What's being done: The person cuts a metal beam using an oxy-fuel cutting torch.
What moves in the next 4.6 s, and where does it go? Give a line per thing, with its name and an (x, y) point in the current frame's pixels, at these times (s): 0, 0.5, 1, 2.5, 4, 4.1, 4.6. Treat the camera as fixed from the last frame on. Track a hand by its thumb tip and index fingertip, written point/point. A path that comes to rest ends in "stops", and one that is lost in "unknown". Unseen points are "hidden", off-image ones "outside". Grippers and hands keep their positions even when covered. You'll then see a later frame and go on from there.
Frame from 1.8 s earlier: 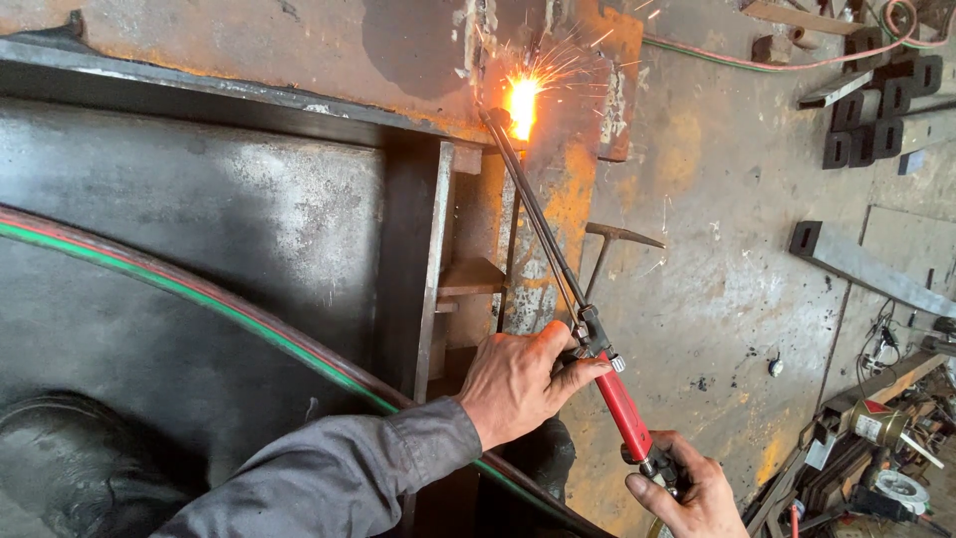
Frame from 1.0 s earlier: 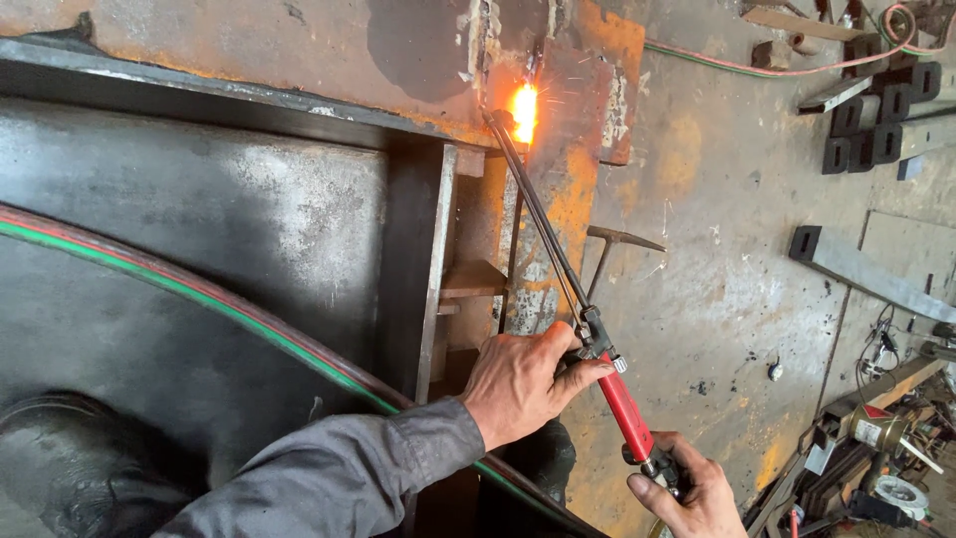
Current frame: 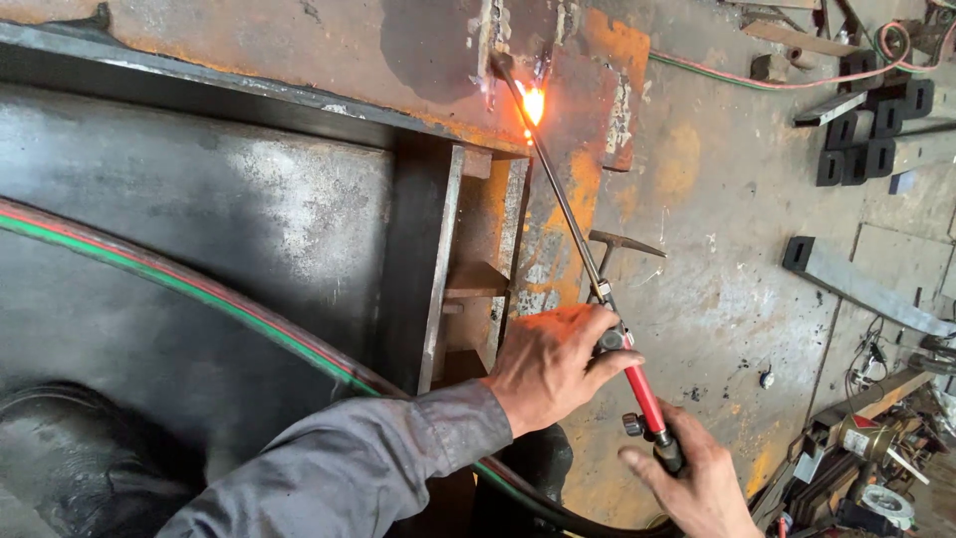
red-handled cutting torch: (612, 321) (642, 248) (634, 236) (629, 231) stops
left hand: (637, 365)/(606, 339) (681, 299)/(681, 258) (667, 257)/(665, 217) (662, 251)/(663, 214) (652, 250)/(647, 218) stops
right hand: (626, 459)/(652, 402) (644, 396)/(636, 373) (648, 368)/(626, 352) (645, 367)/(624, 352) (632, 365)/(614, 347) stops

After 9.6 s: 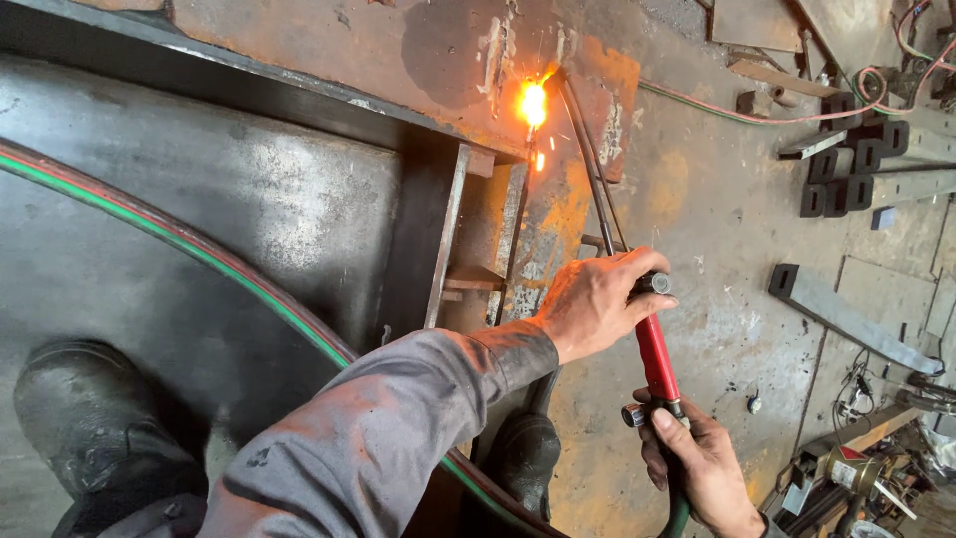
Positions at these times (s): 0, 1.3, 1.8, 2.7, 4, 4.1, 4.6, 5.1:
red-handled cutting torch: (636, 282) (637, 287) (637, 286) (639, 288) (643, 296) (646, 296) (653, 306) (657, 317)
left hand: (671, 303)/(660, 271) (673, 306)/(663, 275) (671, 302)/(665, 268) (674, 304)/(667, 272) (681, 310)/(674, 279) (680, 310)/(680, 277) (694, 322)/(713, 286) (697, 336)/(696, 303)
right hand: (657, 414)/(635, 398) (658, 418)/(635, 402) (658, 416)/(635, 401) (660, 419)/(637, 405) (673, 430)/(647, 410) (673, 430)/(649, 409) (680, 441)/(655, 414) (684, 450)/(657, 422)

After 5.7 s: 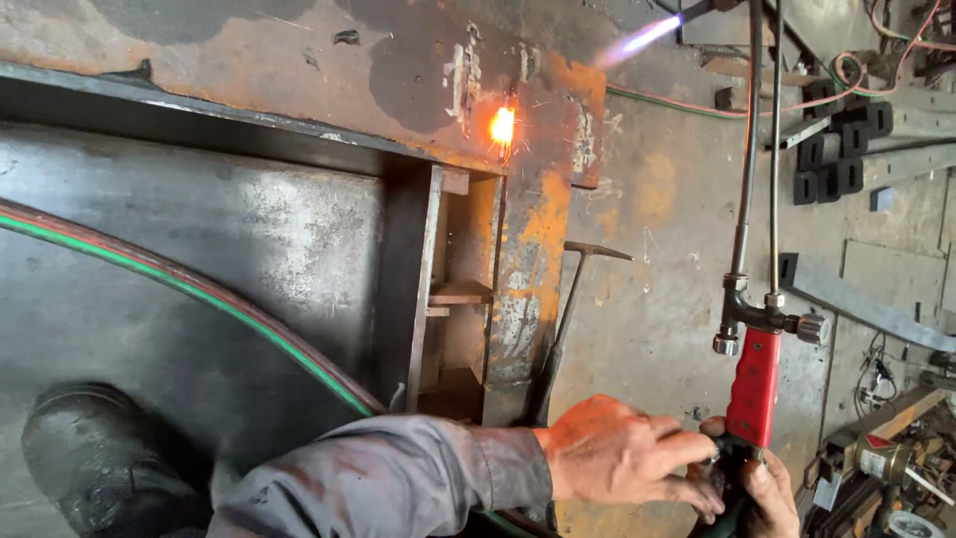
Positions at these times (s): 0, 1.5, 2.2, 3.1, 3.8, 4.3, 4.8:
red-handled cutting torch: (759, 317) (667, 318) (642, 328) (634, 323) (620, 318) (587, 259) (590, 256)
left hand: (700, 513)/(686, 455) (650, 360)/(635, 350) (692, 364)/(659, 323) (681, 360)/(647, 320) (660, 345)/(657, 315) (636, 284)/(592, 251) (631, 281)/(587, 246)
right hand: (760, 471)/(712, 424) (709, 463)/(667, 427) (675, 464)/(657, 426) (670, 458)/(651, 420) (655, 447)/(637, 411) (614, 385)/(602, 360) (612, 381)/(604, 355)

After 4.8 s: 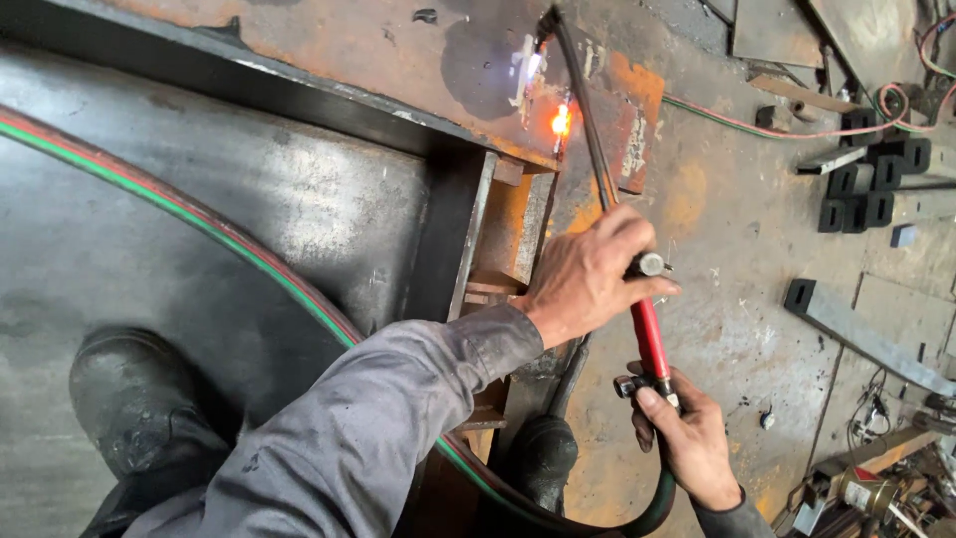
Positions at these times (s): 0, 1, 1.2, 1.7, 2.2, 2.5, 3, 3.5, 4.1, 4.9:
red-handled cutting torch: (632, 266) (691, 300) (691, 291) (677, 355) (653, 393) (634, 362) (643, 306) (629, 303) (632, 307) (664, 302)
left hand: (674, 290)/(633, 254) (672, 432)/(647, 418) (681, 426)/(663, 426) (552, 431)/(549, 403) (630, 413)/(589, 374) (583, 396)/(569, 385) (655, 434)/(641, 400) (637, 416)/(623, 404) (635, 422)/(623, 408) (634, 388)/(618, 377)
right hand: (641, 392)/(634, 367) (672, 427)/(651, 400) (671, 429)/(654, 402) (685, 475)/(665, 416) (697, 503)/(668, 443) (692, 487)/(673, 429) (642, 413)/(622, 402) (631, 408)/(612, 403) (636, 413)/(614, 402) (656, 402)/(637, 389)

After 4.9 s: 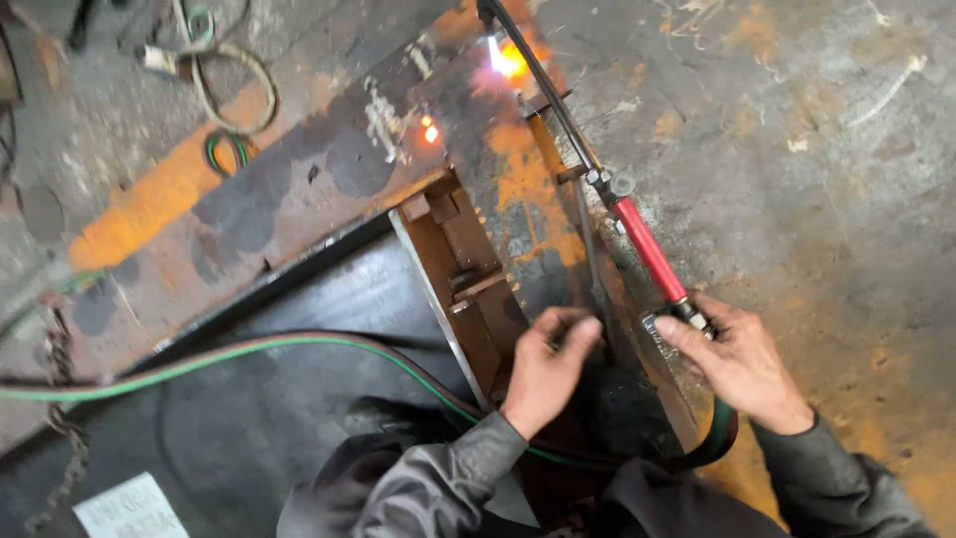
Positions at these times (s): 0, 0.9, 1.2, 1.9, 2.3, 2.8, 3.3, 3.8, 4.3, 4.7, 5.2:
red-handled cutting torch: (612, 194) (594, 190) (582, 188) (517, 229) (534, 241) (524, 242) (527, 244) (536, 245) (536, 244) (527, 248) (527, 245)
metal chipping hammer: (587, 239) hidden hidden (593, 211) (547, 128) (533, 136) (541, 150) (553, 132) (546, 90) (524, 99) (525, 104)
left hand: (593, 327)/(590, 318) (621, 199)/(594, 160) (616, 190)/(591, 155) (517, 238)/(506, 219) (540, 263)/(513, 243) (529, 261)/(502, 242) (528, 260)/(503, 243) (539, 265)/(510, 246) (537, 265)/(509, 246) (530, 264)/(504, 251) (524, 260)/(504, 248)
right hand: (663, 323)/(659, 310) (638, 323)/(643, 306) (625, 319)/(627, 298) (596, 285)/(604, 272) (565, 201)/(568, 197) (561, 200)/(567, 190) (565, 213)/(579, 197) (566, 192)/(575, 178) (557, 169)/(571, 160) (548, 166)/(559, 160) (547, 176)/(558, 171)

